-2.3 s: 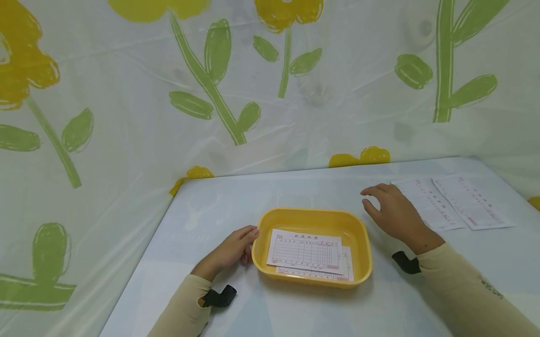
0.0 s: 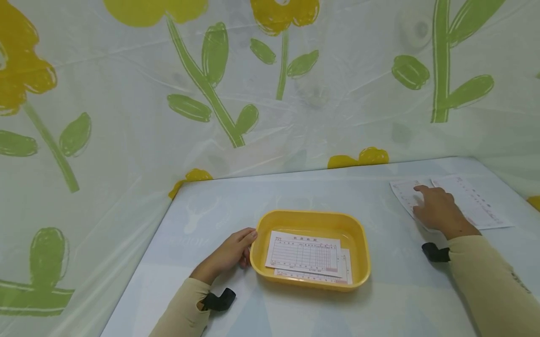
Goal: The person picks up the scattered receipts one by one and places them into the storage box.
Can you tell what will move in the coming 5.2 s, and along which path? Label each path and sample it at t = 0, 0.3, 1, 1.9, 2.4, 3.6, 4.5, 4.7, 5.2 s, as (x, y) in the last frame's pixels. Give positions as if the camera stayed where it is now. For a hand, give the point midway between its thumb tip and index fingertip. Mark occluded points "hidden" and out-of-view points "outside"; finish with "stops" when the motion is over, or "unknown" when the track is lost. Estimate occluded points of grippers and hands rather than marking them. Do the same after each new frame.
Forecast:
white receipt with red print: (416, 200) (417, 201) (419, 201) (414, 201) (403, 200) (388, 194) (375, 194) (371, 194) (365, 194)
right hand: (418, 200) (419, 203) (419, 205) (428, 192) (422, 187) (406, 183) (394, 179) (393, 178) (386, 179)

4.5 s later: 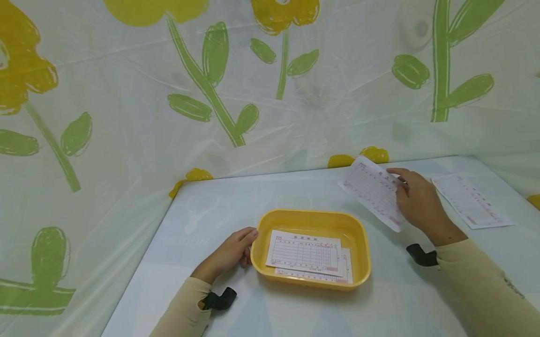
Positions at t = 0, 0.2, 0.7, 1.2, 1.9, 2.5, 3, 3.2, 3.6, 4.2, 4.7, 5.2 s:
white receipt with red print: (375, 192) (372, 192) (366, 192) (359, 194) (352, 197) (338, 210) (327, 215) (323, 219) (316, 225) (309, 236) (307, 245) (308, 246)
right hand: (394, 178) (393, 177) (387, 178) (379, 179) (371, 183) (355, 193) (343, 198) (337, 202) (328, 209) (318, 218) (312, 227) (315, 242)

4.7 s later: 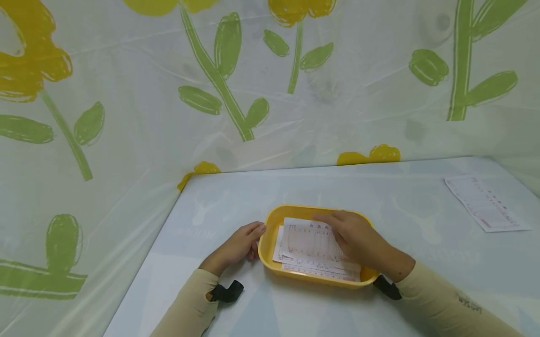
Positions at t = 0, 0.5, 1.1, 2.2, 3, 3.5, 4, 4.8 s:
right hand: (322, 225) (323, 240) (327, 246) (321, 239) (334, 225) (343, 208) (353, 202) (380, 195)

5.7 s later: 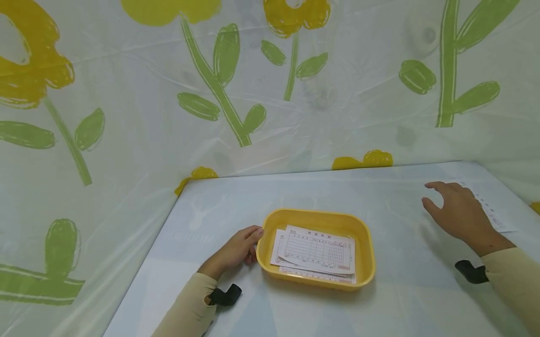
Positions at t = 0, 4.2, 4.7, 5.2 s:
white receipt with red print: (488, 206) hidden hidden (442, 194)

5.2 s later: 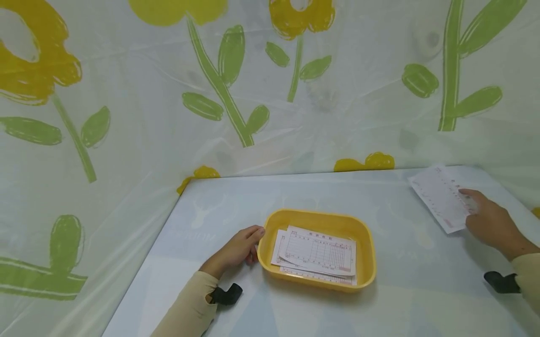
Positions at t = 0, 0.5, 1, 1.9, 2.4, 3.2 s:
white receipt with red print: (444, 198) (407, 198) (378, 204) (370, 203) (359, 204) (324, 228)
right hand: (474, 204) (434, 202) (402, 207) (395, 205) (384, 207) (347, 224)

